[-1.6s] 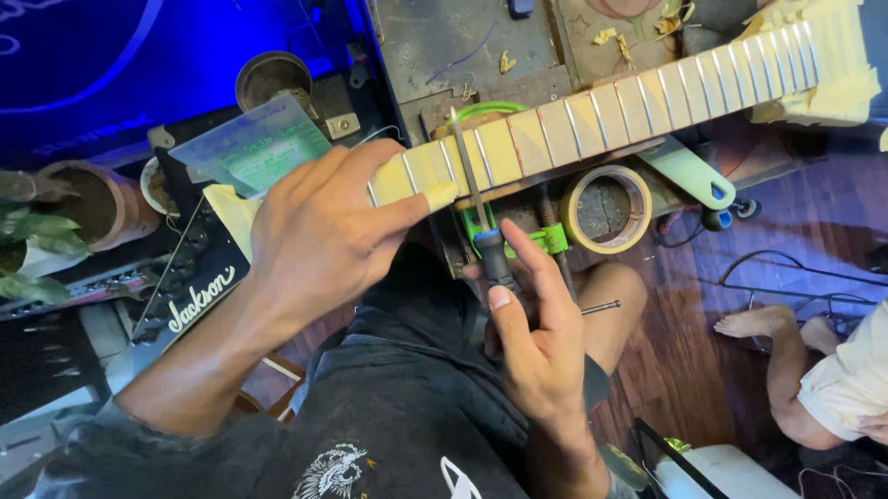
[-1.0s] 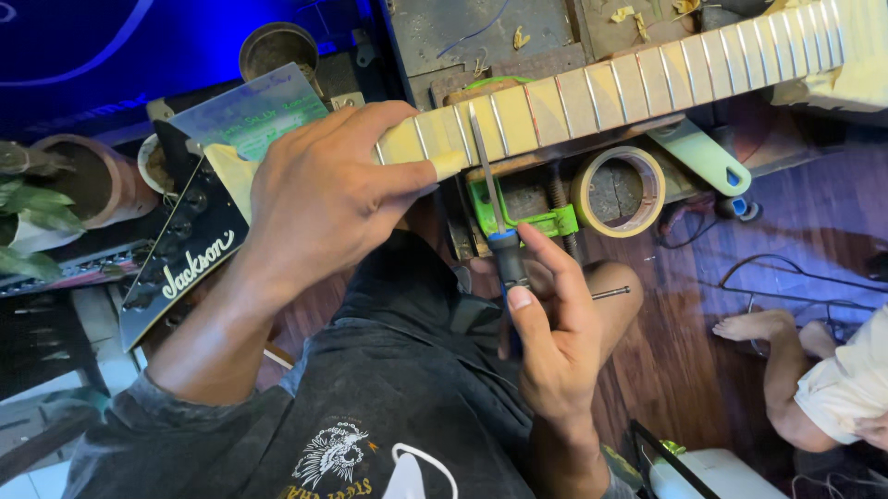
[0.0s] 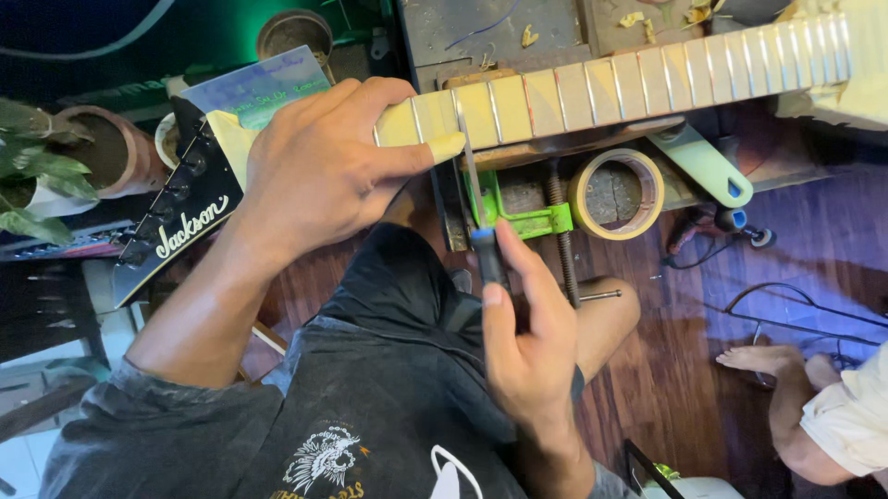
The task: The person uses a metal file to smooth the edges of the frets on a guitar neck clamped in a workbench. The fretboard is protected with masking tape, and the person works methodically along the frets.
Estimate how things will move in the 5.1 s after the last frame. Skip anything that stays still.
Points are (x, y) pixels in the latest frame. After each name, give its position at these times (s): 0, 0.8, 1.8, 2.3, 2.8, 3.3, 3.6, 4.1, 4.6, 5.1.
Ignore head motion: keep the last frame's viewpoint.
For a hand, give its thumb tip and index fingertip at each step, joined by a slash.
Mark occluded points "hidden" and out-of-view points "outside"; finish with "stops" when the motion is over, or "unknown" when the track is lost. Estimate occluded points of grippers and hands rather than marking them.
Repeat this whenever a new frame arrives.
metal file with black and blue handle: (481, 233) (472, 190) (492, 225) (475, 224) (466, 161) (474, 170) (480, 212) (471, 168) (471, 156) (474, 166)
right hand: (495, 282)/(501, 224) (485, 248)/(493, 187) (499, 272)/(513, 216) (480, 274)/(493, 219) (479, 225)/(489, 164) (491, 227)/(495, 173) (495, 265)/(504, 206) (487, 233)/(498, 174) (486, 215)/(492, 155) (486, 230)/(496, 168)

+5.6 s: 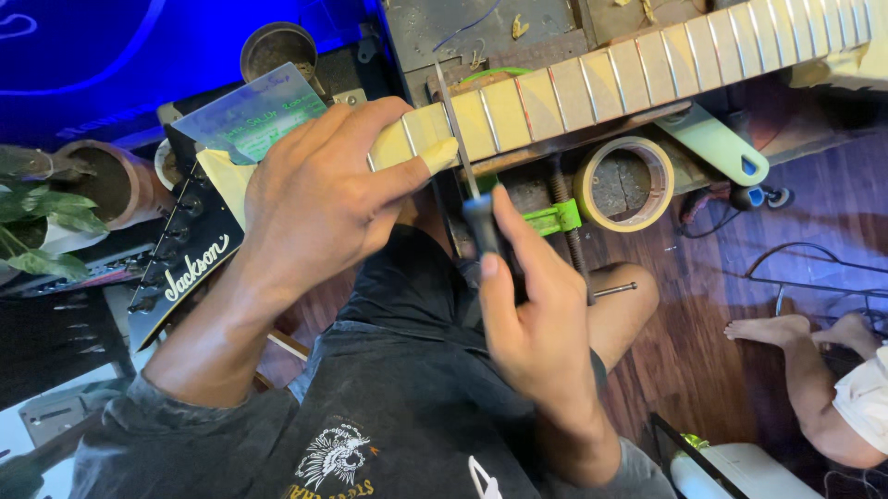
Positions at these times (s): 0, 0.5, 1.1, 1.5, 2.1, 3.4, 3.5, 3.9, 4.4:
metal file with black and blue handle: (477, 204) (489, 251) (494, 263) (493, 275) (537, 304) (495, 282) (494, 285) (494, 283) (485, 264)
left hand: (406, 189)/(425, 168) (410, 184)/(419, 173) (409, 183)/(417, 172) (408, 183)/(415, 179) (420, 177)/(409, 174) (396, 203)/(433, 157) (392, 199)/(434, 182) (393, 187)/(430, 175) (387, 196)/(418, 168)
right hand: (493, 265)/(500, 200) (501, 298)/(509, 235) (506, 310)/(514, 245) (506, 321)/(514, 261) (536, 360)/(556, 304) (499, 328)/(512, 284) (499, 333)/(512, 291) (499, 329)/(507, 289) (488, 308)/(501, 260)

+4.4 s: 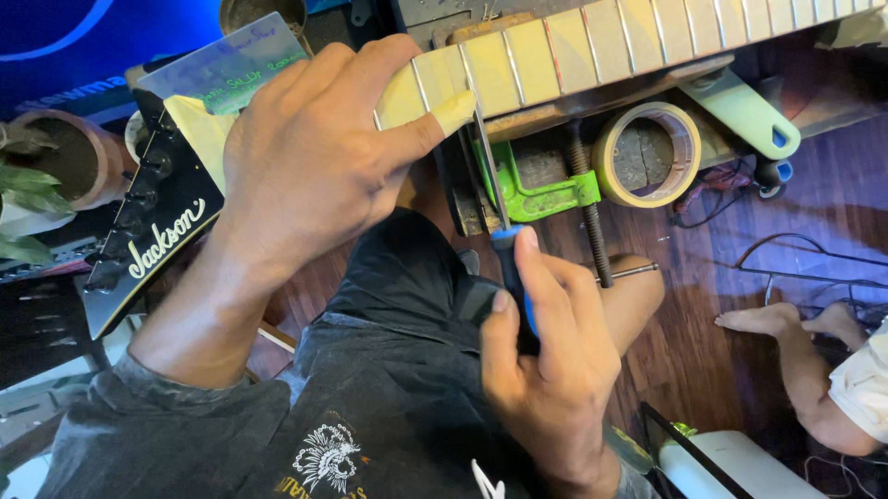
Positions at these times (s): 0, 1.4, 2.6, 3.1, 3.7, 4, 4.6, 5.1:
metal file with black and blue handle: (506, 233) (487, 160) (506, 226) (492, 192) (481, 147) (489, 189) (474, 129) (475, 129)
left hand: (391, 159)/(428, 125) (402, 144)/(450, 100) (408, 149)/(441, 106) (398, 151)/(435, 107) (404, 147)/(428, 107) (409, 143)/(425, 111) (409, 148)/(430, 107) (431, 141)/(421, 125)
right hand: (508, 284)/(527, 227) (480, 241)/(489, 170) (508, 281)/(526, 216) (502, 263)/(487, 196) (487, 239)/(492, 159) (494, 266)/(499, 193) (472, 225)/(486, 139) (468, 225)/(483, 138)

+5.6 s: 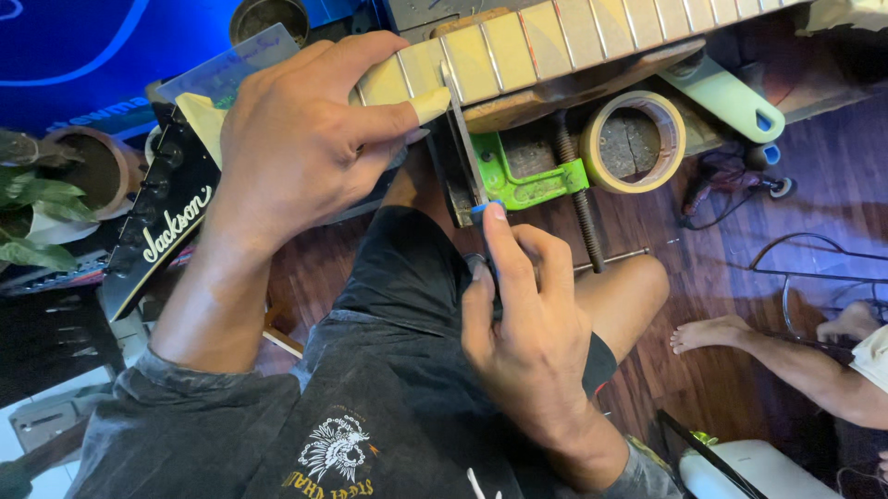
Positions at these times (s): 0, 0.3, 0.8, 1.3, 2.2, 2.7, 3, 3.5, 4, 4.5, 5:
metal file with black and blue handle: (484, 209) (495, 217) (500, 220) (491, 198) (471, 131) (493, 223) (479, 175) (492, 209) (475, 172) (461, 107) (473, 131)
left hand: (406, 127)/(410, 127) (399, 131)/(420, 122) (385, 141)/(427, 115) (387, 145)/(419, 118) (401, 137)/(420, 112) (396, 138)/(421, 107) (403, 131)/(426, 97) (411, 127)/(430, 88) (407, 135)/(415, 104) (411, 129)/(414, 102) (410, 128)/(408, 109)
right hand: (489, 271)/(497, 210) (499, 273)/(514, 218) (507, 272)/(518, 216) (500, 252)/(512, 189) (485, 207)/(496, 141) (497, 285)/(497, 221) (482, 252)/(482, 173) (496, 273)/(500, 199) (485, 225)/(464, 178) (465, 208)/(469, 116) (474, 228)/(482, 138)

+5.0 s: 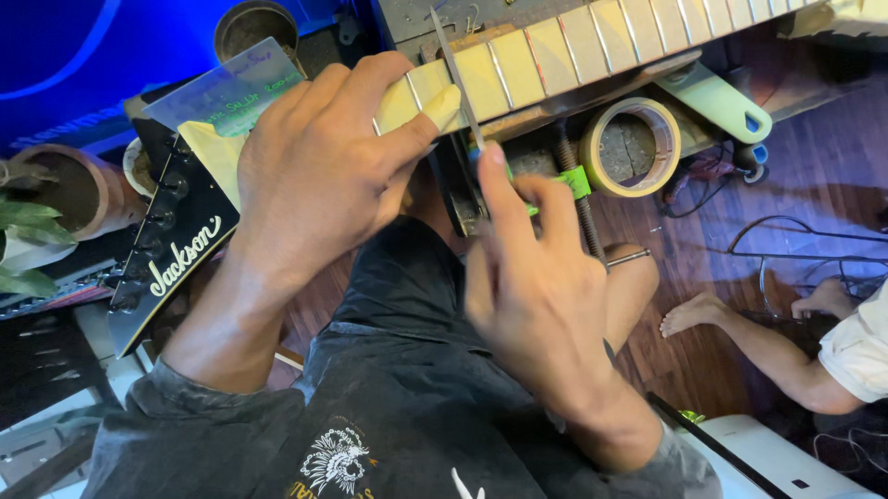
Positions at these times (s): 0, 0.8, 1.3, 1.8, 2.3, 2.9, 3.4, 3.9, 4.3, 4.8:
metal file with black and blue handle: (483, 151) (493, 209) (499, 184) (397, 357) (316, 419) (590, 215) (532, 233) (505, 238) (505, 233) (494, 181)
left hand: (419, 150)/(417, 132) (437, 142)/(432, 131) (432, 141)/(430, 130) (435, 132)/(421, 125) (426, 137)/(408, 138) (431, 140)/(415, 131) (429, 138)/(418, 143) (431, 141)/(428, 141) (430, 149)/(433, 133) (393, 162)/(438, 125)
right hand: (486, 245)/(493, 159) (504, 283)/(501, 214) (510, 247)/(520, 178) outside/(384, 439) (428, 497)/(387, 377) (572, 294)/(565, 274) (537, 294)/(551, 234) (514, 293)/(527, 239) (510, 292)/(526, 232) (507, 244)/(516, 182)

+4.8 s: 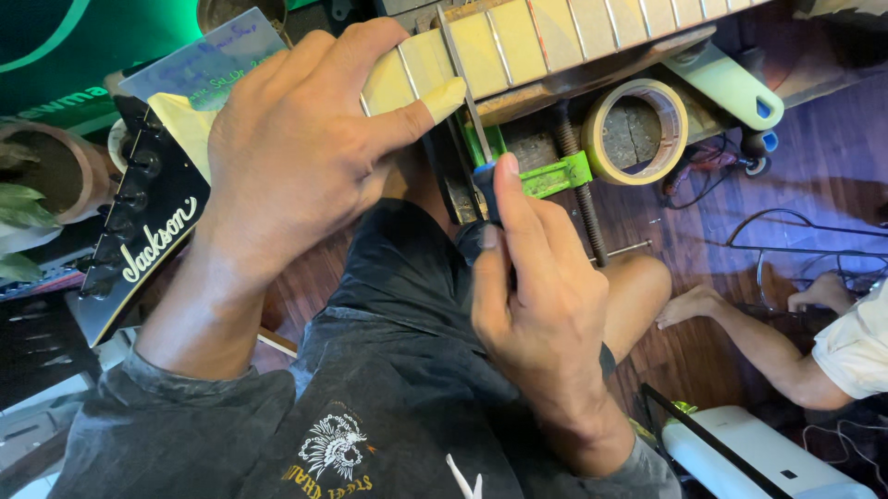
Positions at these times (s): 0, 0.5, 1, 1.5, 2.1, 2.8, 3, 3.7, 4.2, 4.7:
metal file with black and blue handle: (488, 168) (495, 192) (505, 239) (494, 198) (528, 93) (500, 226) (501, 234) (497, 218) (502, 223) (476, 148)
left hand: (381, 146)/(429, 106) (385, 138)/(423, 104) (383, 145)/(423, 106) (395, 138)/(423, 96) (415, 123)/(403, 107) (408, 125)/(415, 120) (390, 131)/(414, 117) (391, 134)/(426, 94) (389, 121)/(432, 88) (396, 117)/(424, 87)
right hand: (501, 235)/(511, 169) (500, 257)/(510, 188) (510, 298)/(514, 231) (495, 261)/(507, 189) (523, 177)/(550, 96) (506, 283)/(511, 229) (504, 290)/(501, 232) (504, 282)/(486, 209) (501, 287)/(503, 214) (478, 244)/(485, 155)

